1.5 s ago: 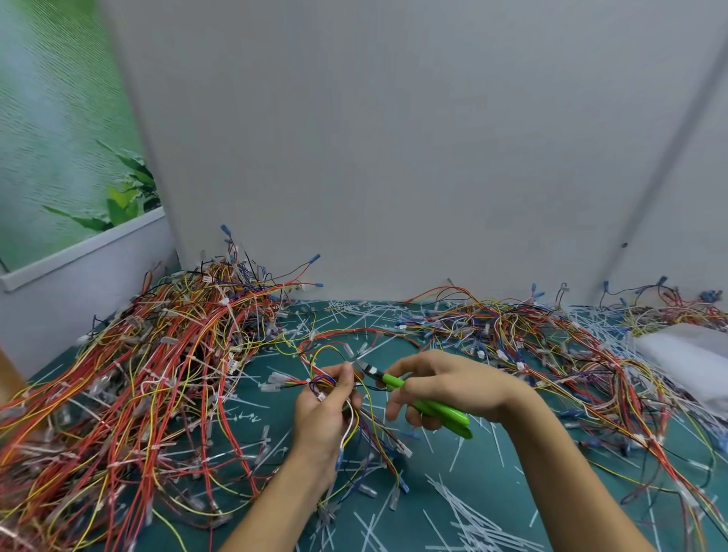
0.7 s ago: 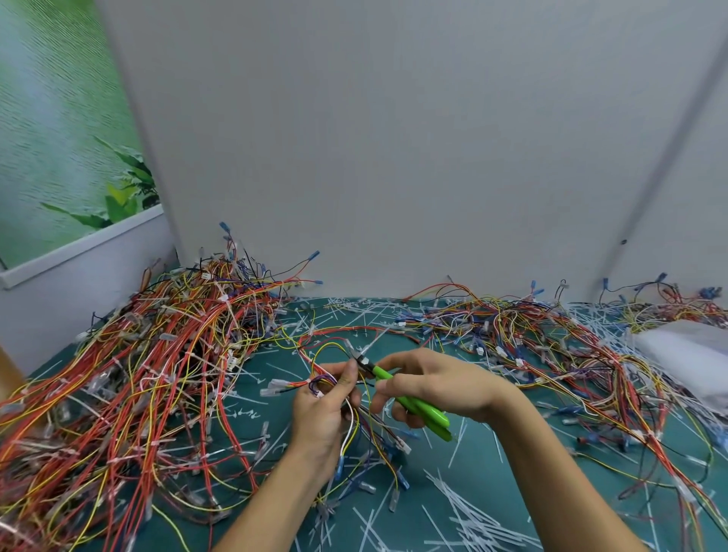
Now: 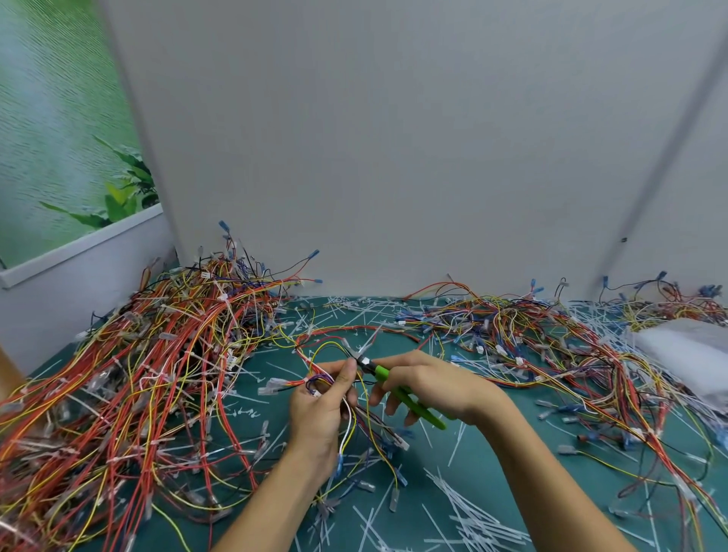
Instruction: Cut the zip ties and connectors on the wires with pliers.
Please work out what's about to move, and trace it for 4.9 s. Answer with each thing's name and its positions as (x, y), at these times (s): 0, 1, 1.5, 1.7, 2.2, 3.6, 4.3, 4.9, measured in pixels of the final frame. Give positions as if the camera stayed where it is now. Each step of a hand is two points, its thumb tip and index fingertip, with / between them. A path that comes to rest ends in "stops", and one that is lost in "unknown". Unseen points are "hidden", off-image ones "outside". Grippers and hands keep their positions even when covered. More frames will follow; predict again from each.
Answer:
right hand: (386, 383)/(358, 381) (352, 392)/(367, 388) (354, 392)/(372, 387) (359, 394)/(370, 382) (355, 395)/(374, 390) (357, 391)/(384, 386) (353, 392)/(373, 380) (358, 395)/(374, 384)

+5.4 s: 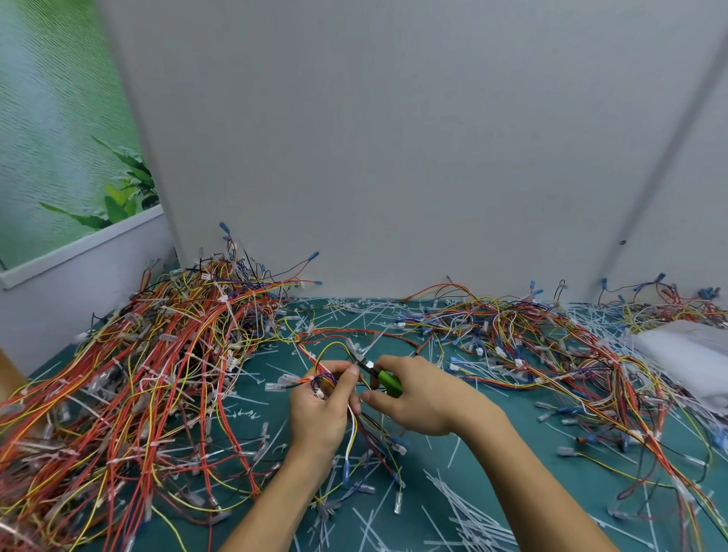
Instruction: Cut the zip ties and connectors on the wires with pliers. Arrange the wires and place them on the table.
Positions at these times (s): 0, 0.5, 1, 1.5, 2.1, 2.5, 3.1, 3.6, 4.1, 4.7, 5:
green-handled cutting pliers: (390, 381) (388, 382) (391, 380) (394, 379) (393, 381) (395, 380) (395, 382) (399, 368) (452, 360) (456, 417) (467, 408)
multicolored wire harness: (336, 389) (335, 390) (336, 389) (337, 389) (335, 389) (337, 388) (335, 384) (339, 383) (343, 388) (350, 383) (360, 368)
left hand: (351, 368)/(354, 371) (349, 369)/(352, 371) (352, 368)/(353, 369) (354, 368)/(357, 370) (350, 366)/(352, 369) (351, 366)/(354, 369) (344, 364)/(350, 365) (351, 365)/(357, 368) (337, 363)/(358, 366) (333, 359)/(362, 359) (341, 345)/(371, 341)
right hand: (361, 392)/(376, 386) (360, 388)/(378, 386) (365, 394)/(373, 383) (365, 388)/(374, 377) (367, 389)/(377, 386) (369, 388)/(378, 383) (364, 391)/(375, 387) (362, 368)/(382, 376) (441, 362)/(446, 369) (435, 387)/(438, 364) (396, 332)/(389, 338)

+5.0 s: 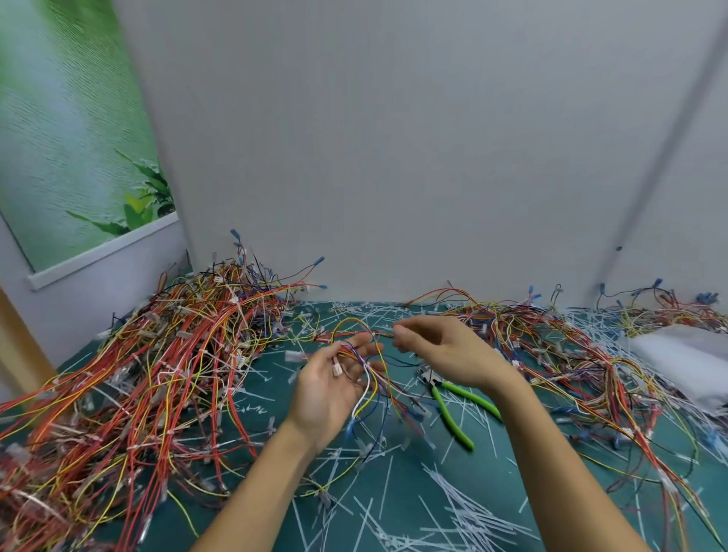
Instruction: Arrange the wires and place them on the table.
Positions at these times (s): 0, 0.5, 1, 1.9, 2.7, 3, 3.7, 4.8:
multicolored wire harness: (362, 364) (388, 311) (382, 304) (399, 297) (424, 297) (422, 292) (403, 279) (396, 272)
left hand: (344, 343)/(372, 340) (389, 288)/(398, 303) (376, 288)/(392, 294) (413, 281)/(412, 301) (425, 320)/(429, 305) (426, 314)/(428, 304) (414, 275)/(417, 302) (416, 280)/(420, 282)
right hand: (395, 330)/(389, 337) (413, 308)/(408, 315) (447, 284)/(439, 285) (404, 293)/(408, 275) (448, 271)/(441, 284) (446, 268)/(436, 283) (423, 304)/(417, 285) (437, 296)/(423, 272)

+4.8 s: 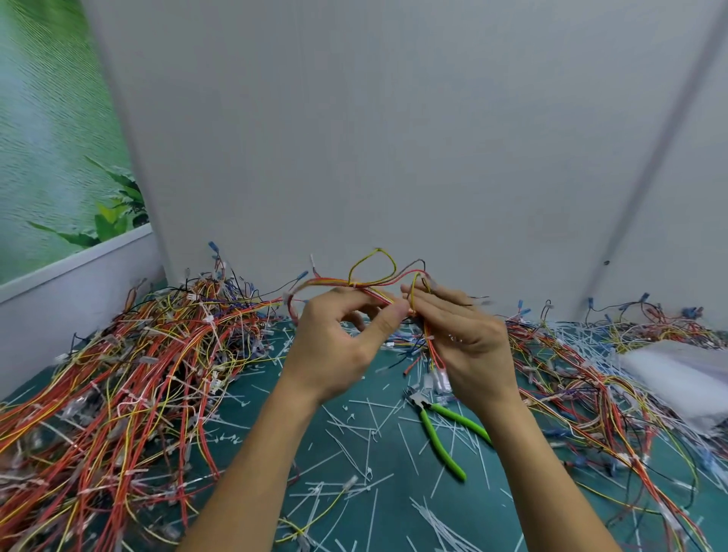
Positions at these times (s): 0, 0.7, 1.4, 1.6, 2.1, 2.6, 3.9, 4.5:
multicolored wire harness: (381, 293) (374, 287) (391, 294) (393, 286) (380, 293) (404, 280) (396, 304) (385, 274)
left hand: (402, 303)/(407, 305) (390, 292)/(393, 297) (395, 302)/(393, 298) (357, 271)/(365, 255) (346, 267)/(354, 270) (340, 260)/(374, 269) (306, 279)/(311, 274) (253, 268)/(255, 267)
right hand: (425, 317)/(410, 292) (406, 347)/(394, 310) (436, 297)/(412, 304) (436, 303)/(413, 315) (418, 325)/(414, 335) (464, 290)/(475, 300) (459, 308)/(467, 306) (482, 291)/(486, 281)

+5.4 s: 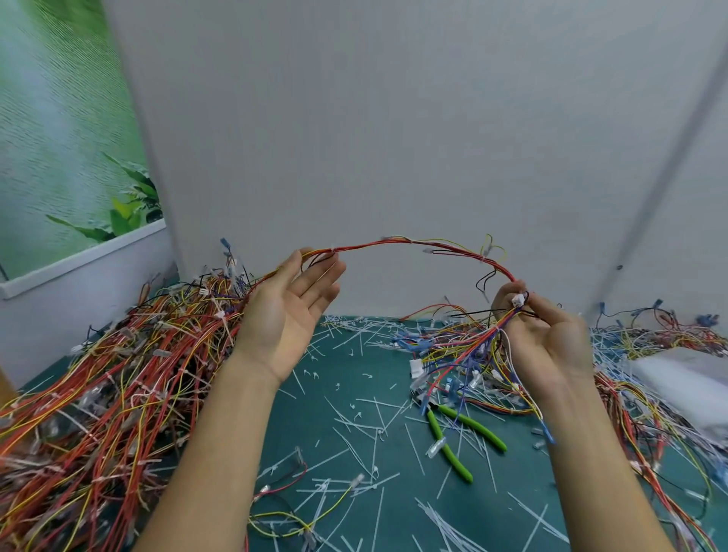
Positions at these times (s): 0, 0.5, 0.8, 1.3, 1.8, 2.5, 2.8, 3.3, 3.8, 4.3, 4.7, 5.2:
multicolored wire harness: (419, 242) (416, 231) (406, 251) (402, 226) (411, 271) (351, 260) (342, 250) (315, 249) (340, 244) (401, 296) (386, 310) (394, 306)
left hand: (303, 254)/(314, 249) (308, 252)/(298, 245) (298, 258)/(299, 250) (292, 249)/(287, 239) (334, 269)/(352, 309) (309, 250)/(326, 249) (295, 248)/(311, 246) (268, 247)/(283, 242) (288, 242)/(304, 242) (373, 271)/(397, 271) (341, 283)/(343, 278) (387, 299)/(399, 279)
right hand: (518, 293)/(517, 278) (505, 291)/(514, 277) (491, 286)/(511, 270) (482, 284)/(488, 271) (470, 295)/(469, 282) (387, 366)/(406, 308) (400, 358)/(400, 336) (443, 307)/(429, 331) (387, 365)/(389, 310) (364, 369)/(374, 296) (494, 296)/(493, 284) (530, 270)/(516, 268)

